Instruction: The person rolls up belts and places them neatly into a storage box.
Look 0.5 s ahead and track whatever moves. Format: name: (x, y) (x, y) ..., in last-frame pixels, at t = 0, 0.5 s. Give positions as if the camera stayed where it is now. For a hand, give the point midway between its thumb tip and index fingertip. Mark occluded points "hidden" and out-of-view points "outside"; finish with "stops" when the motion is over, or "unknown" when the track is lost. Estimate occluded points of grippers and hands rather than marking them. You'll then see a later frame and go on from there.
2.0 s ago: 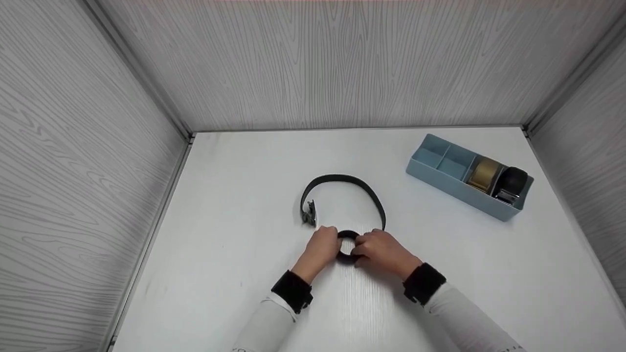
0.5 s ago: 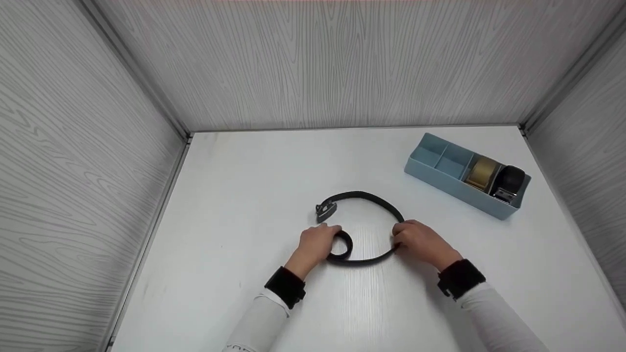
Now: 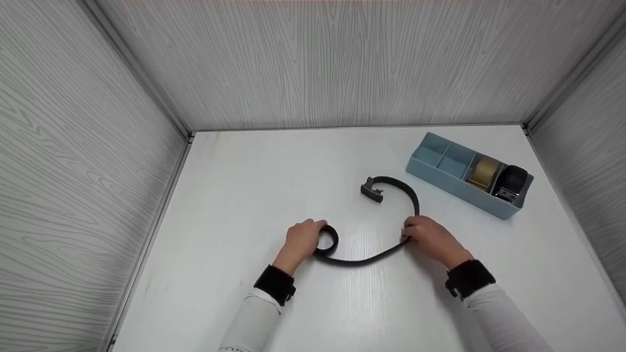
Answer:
right hand: (399, 235) (350, 262)

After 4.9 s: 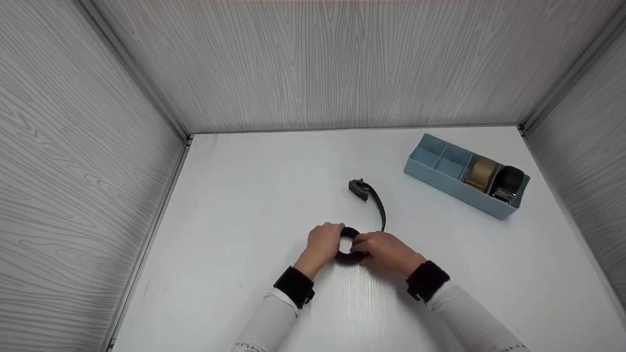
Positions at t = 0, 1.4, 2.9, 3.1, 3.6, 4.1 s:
right hand: (351, 254) (352, 257) (353, 251) (363, 233) (383, 227) (365, 235)

